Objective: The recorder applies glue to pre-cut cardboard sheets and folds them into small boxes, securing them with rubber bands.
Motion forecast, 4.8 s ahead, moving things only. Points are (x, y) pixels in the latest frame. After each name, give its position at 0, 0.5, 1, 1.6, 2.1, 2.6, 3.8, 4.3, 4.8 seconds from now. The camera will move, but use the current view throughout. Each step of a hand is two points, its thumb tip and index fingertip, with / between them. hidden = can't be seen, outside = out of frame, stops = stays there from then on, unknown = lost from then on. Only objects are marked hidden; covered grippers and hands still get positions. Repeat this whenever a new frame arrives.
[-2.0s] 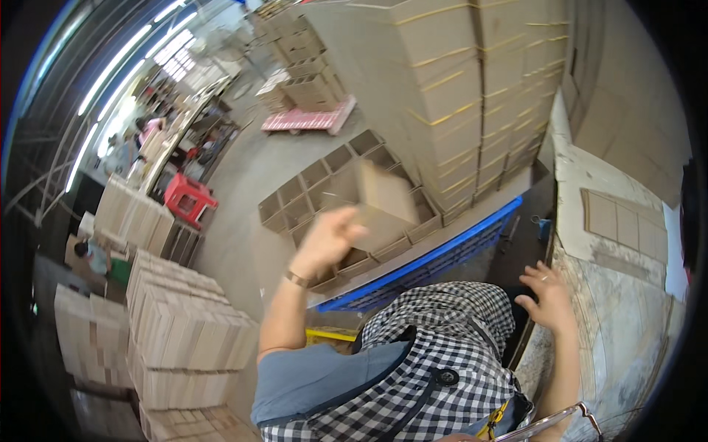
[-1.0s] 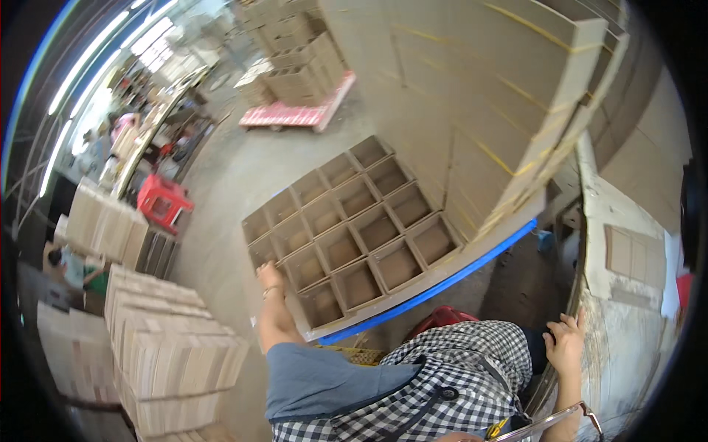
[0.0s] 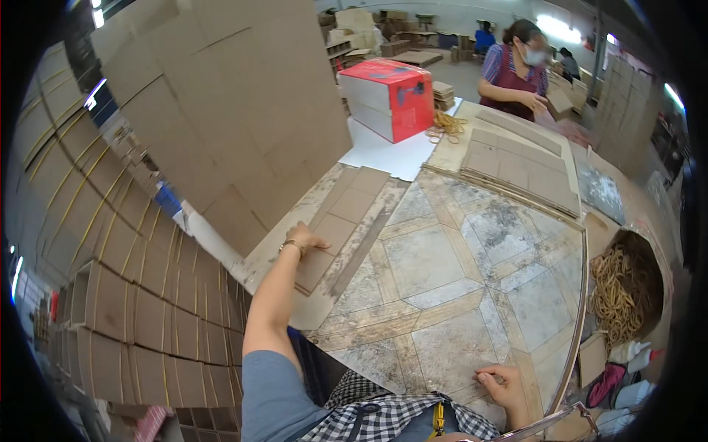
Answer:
scored cardboard strip: (338, 221) (335, 212) (463, 312) (478, 317) (508, 255) (508, 261) (510, 291) stops
left hand: (329, 245)/(304, 227) (319, 225)/(308, 213) (446, 295)/(450, 287) (433, 330)/(469, 294) (472, 255)/(501, 230) (472, 262)/(498, 239) (462, 205)/(465, 208) (460, 187)/(462, 190) (456, 215)/(456, 215)
right hand: (480, 374)/(478, 372) (477, 371)/(473, 369) (508, 362)/(523, 325) (524, 366)/(538, 313) (552, 297)/(556, 257) (554, 298)/(556, 259) (537, 349)/(544, 332) (550, 376)/(554, 372) (563, 378)/(564, 377)

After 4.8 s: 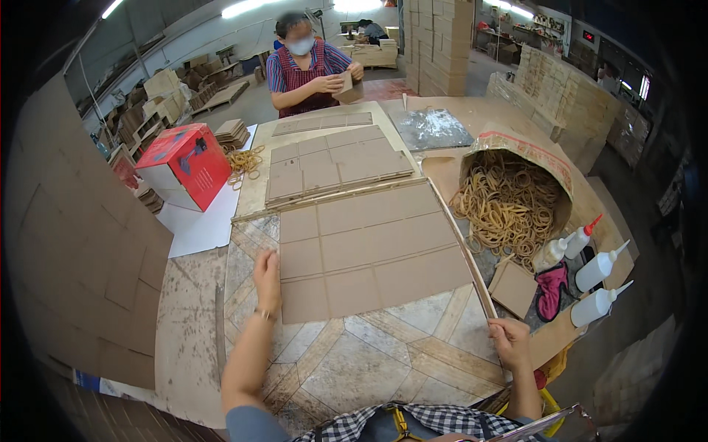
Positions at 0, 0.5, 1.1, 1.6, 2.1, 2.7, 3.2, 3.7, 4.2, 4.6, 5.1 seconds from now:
white glue bottle: (593, 307) (593, 307) (590, 302) (585, 289) (537, 268) (510, 272) (442, 215) (315, 171) (296, 173) (297, 172) (346, 162)
left hand: (276, 256)/(278, 253) (309, 301)/(306, 290) (327, 310)/(322, 300) (309, 332)/(303, 318) (313, 335)/(311, 317) (308, 328)/(305, 309) (317, 334)/(313, 316) (322, 340)/(317, 320) stops
right hand: (490, 327)/(491, 324) (529, 320)/(523, 310) (589, 321)/(583, 294) (594, 307)/(588, 284) (544, 282)/(535, 261) (520, 281)/(507, 258) (439, 221)/(448, 203) (303, 179)/(323, 159) (285, 184)/(305, 161) (287, 182)/(307, 159) (336, 166)/(359, 150)

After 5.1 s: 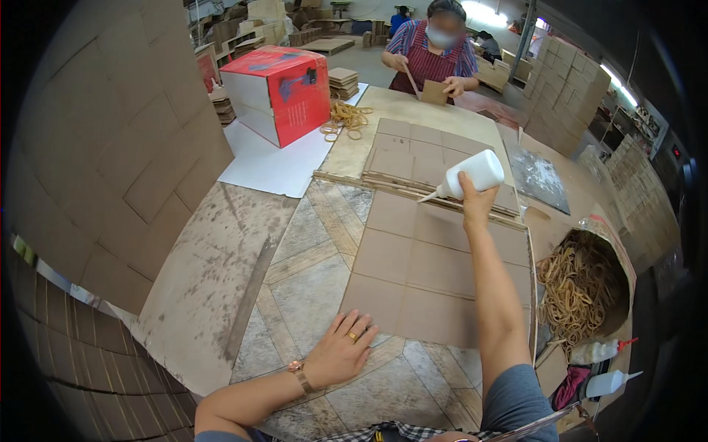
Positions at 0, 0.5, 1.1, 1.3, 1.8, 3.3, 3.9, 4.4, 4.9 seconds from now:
white glue bottle: (472, 176) (547, 211) (562, 214) (515, 209) (431, 201) (577, 253) (441, 250) (422, 250) (531, 273)
right hand: (461, 175)/(486, 169) (542, 207)/(554, 205) (552, 208)/(575, 210) (508, 203)/(521, 201) (415, 202)/(441, 193) (573, 251)/(590, 248) (428, 256)/(446, 242) (403, 258)/(428, 238) (523, 277)/(536, 266)

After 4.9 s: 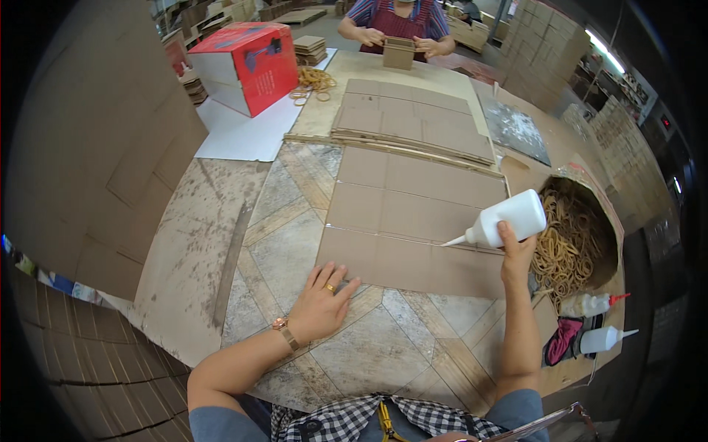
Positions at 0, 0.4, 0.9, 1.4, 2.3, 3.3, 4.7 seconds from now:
white glue bottle: (510, 220) (562, 239) (565, 240) (568, 237) (514, 177) (527, 325) (479, 171)
right hand: (501, 223)/(514, 212) (556, 239)/(569, 233) (554, 245)/(572, 234) (567, 240)/(570, 230) (497, 169)/(530, 176) (509, 322)/(534, 315) (460, 166)/(500, 169)

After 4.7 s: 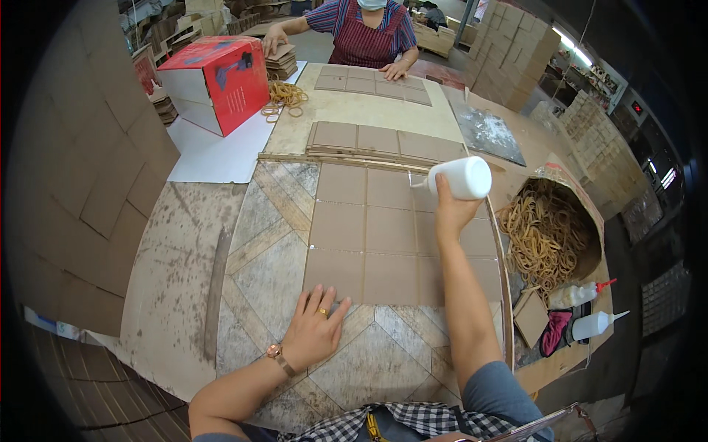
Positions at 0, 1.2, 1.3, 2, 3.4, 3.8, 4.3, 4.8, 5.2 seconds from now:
white glue bottle: (459, 179) (447, 195) (444, 188) (410, 161) (455, 272) (429, 253) (432, 310) (552, 336) (570, 351)
left hand: (337, 322)/(347, 300) (341, 320)/(350, 298) (342, 320)/(350, 298) (341, 321)/(350, 299) (341, 314)/(349, 292) (341, 315)/(349, 293) (339, 313)/(348, 292) (329, 307)/(337, 289) (325, 290)/(334, 273)
right hand: (440, 176)/(480, 175) (437, 188)/(459, 184) (430, 178)/(454, 176) (390, 158)/(435, 155) (440, 257)/(459, 245) (407, 240)/(450, 228) (408, 295)/(446, 275) (564, 341)/(550, 315) (569, 360)/(569, 342)

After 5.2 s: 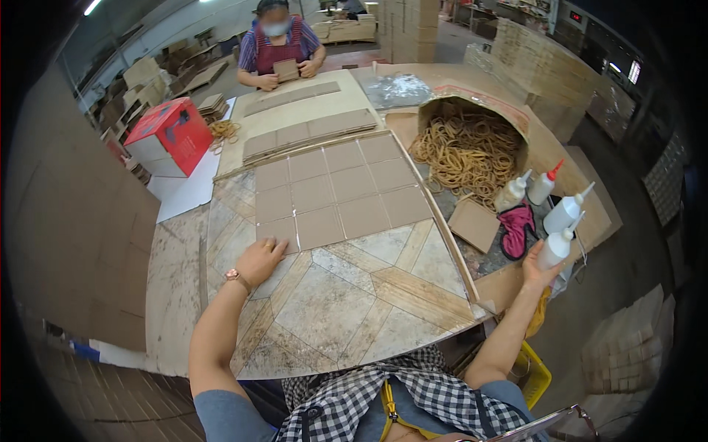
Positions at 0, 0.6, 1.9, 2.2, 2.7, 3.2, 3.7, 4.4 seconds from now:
scored cardboard strip: (343, 221) (344, 218) (327, 333) (326, 332) (325, 332) (320, 339) (313, 346) (315, 346)
small square cardboard piece: (473, 224) (473, 224) (473, 224) (470, 219) (480, 209) (332, 264) (256, 347) (256, 340)
left hand: (280, 257)/(283, 242) (277, 254)/(283, 238) (252, 378)/(262, 379) (245, 378)/(258, 381) (245, 379)/(256, 378) (250, 379)/(255, 373) (253, 379)/(259, 372) (270, 378)/(256, 367)
right hand: (561, 259)/(553, 241) (546, 269)/(531, 260) (502, 201)/(496, 191) (472, 246)/(486, 226) (490, 213)/(492, 203) (363, 260)/(355, 257) (293, 341)/(284, 338) (285, 331)/(285, 327)

